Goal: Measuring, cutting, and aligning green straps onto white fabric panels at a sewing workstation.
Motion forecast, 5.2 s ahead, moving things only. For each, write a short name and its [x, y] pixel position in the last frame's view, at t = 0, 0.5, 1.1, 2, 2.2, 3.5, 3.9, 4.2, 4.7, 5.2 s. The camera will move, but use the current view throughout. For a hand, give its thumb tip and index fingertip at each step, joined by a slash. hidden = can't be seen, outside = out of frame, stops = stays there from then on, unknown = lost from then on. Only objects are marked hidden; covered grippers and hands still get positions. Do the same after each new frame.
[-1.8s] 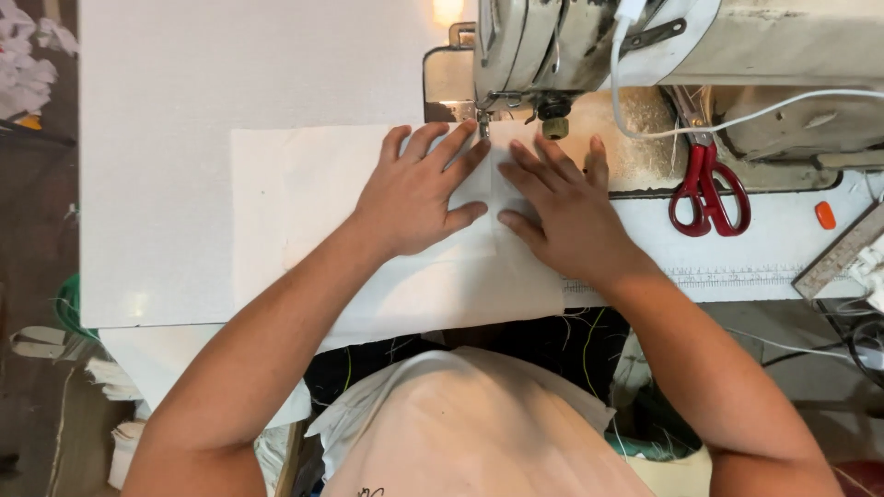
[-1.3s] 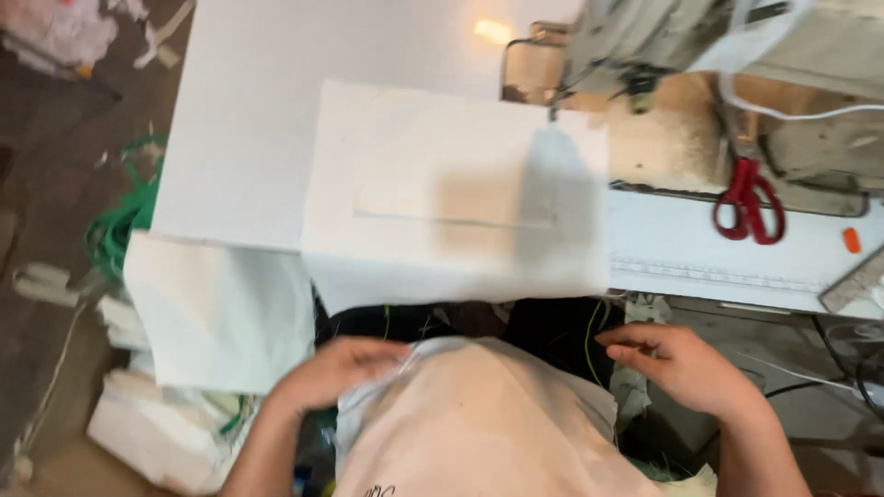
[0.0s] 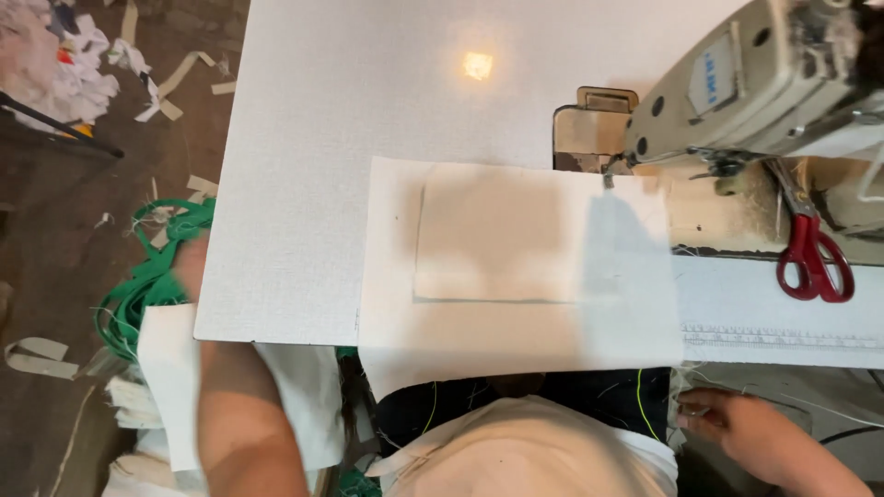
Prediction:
green strap: hidden [110, 424] outside [642, 426] [637, 424] [676, 402] [686, 399] [687, 397] [689, 393] [701, 403]
red-handled scissors: [804, 228] [804, 228] [804, 228] [804, 228] [804, 228] [804, 228] [811, 221] [801, 220] [816, 374] [729, 445]
left hand: [191, 227]/[207, 231] outside/[206, 464] outside [617, 252]/[599, 241] [626, 241]/[616, 237] [682, 332]/[679, 337] [682, 320]/[670, 334] [687, 329]/[681, 331] [704, 331]/[694, 337] [731, 346]/[716, 355]
right hand: [679, 416]/[676, 408] outside/[626, 481] outside [628, 345]/[602, 353] [625, 351]/[608, 358] [744, 289]/[728, 292] [839, 266]/[841, 254] [799, 269]/[827, 252] [807, 404]/[808, 431] outside

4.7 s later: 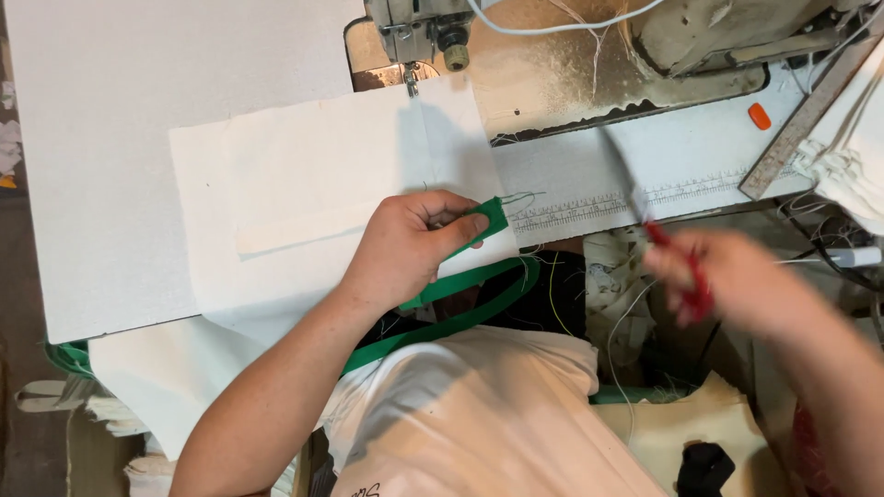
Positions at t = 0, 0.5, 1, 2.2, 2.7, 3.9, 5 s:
green strap: [483, 279] [495, 286] [491, 306] [485, 326] [503, 297] [425, 236] [420, 231]
red-handled scissors: [655, 232] [562, 318] [562, 337] [650, 105] stops
left hand: [483, 217]/[485, 225] [513, 225]/[505, 237] [516, 254]/[509, 264] [412, 206]/[412, 202] [466, 309]/[452, 284] [398, 85]/[399, 90] [393, 106]/[394, 99]
right hand: [644, 263]/[652, 288] [556, 380]/[574, 368] [551, 396]/[578, 396] [496, 314]/[490, 303] [525, 265]/[518, 263] [425, 165]/[417, 157] [434, 201]/[416, 161]

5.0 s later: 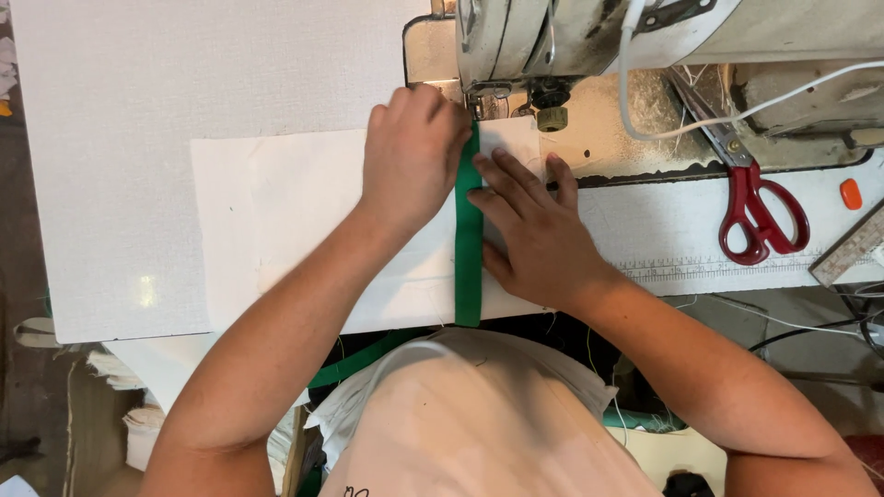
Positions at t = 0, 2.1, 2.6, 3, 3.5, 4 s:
white fabric panel with pocket: [373, 232] [374, 223] [367, 220] [366, 214] [364, 223] [364, 223]
left hand: [457, 130]/[460, 125] [470, 171]/[469, 126] [474, 196]/[462, 138] [473, 187]/[467, 130] [449, 338]/[428, 300] [437, 245]/[440, 233]

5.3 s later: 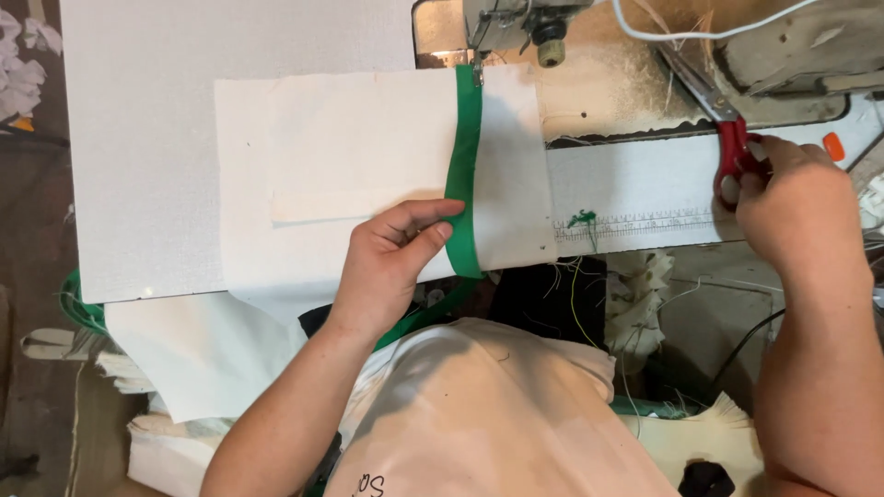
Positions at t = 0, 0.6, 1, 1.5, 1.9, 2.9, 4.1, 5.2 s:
white fabric panel with pocket: [384, 182] [384, 182] [384, 182] [384, 182] [384, 182] [372, 182] [386, 158] [386, 158]
green strap: [463, 242] [468, 248] [469, 249] [482, 253] [480, 255] [474, 235] [491, 215] [491, 215]
red-handled scissors: [729, 127] [581, 313] [513, 277] [615, 227] [679, 121] [679, 117] [676, 121] [554, 55]
left hand: [447, 226]/[457, 209] [451, 232]/[457, 226] [452, 236]/[454, 221] [470, 259]/[477, 236] [466, 254]/[479, 234] [472, 185]/[463, 116] outside outside
right hand: [752, 176]/[757, 146] [590, 349]/[587, 361] [518, 304]/[512, 338] [594, 256]/[618, 279] [653, 175]/[688, 147] [478, 241]/[479, 189] [694, 153]/[710, 127] [585, 64]/[558, 81]

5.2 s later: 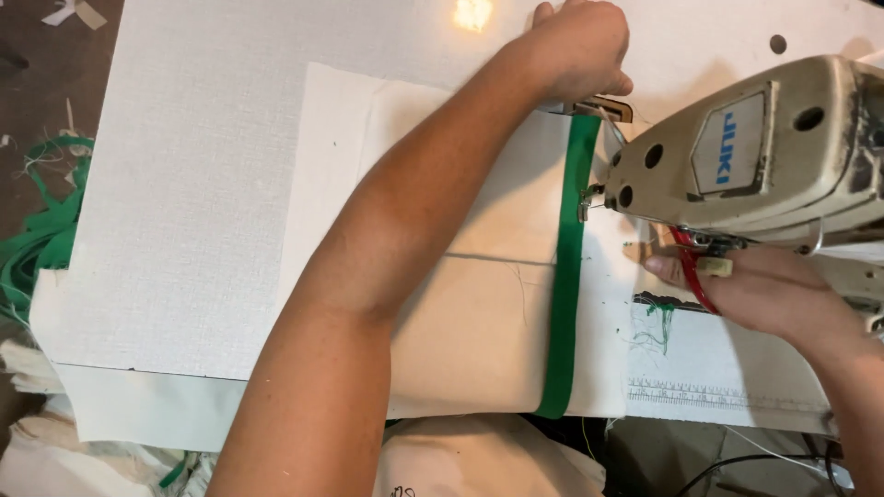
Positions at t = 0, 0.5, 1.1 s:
red-handled scissors: [670, 221] [744, 265] [827, 329]
left hand: [633, 87]/[594, 82] outside/[373, 13] [530, 278]/[555, 249]
right hand: [696, 239]/[657, 237] [712, 289]/[736, 288] [691, 349]/[709, 314]

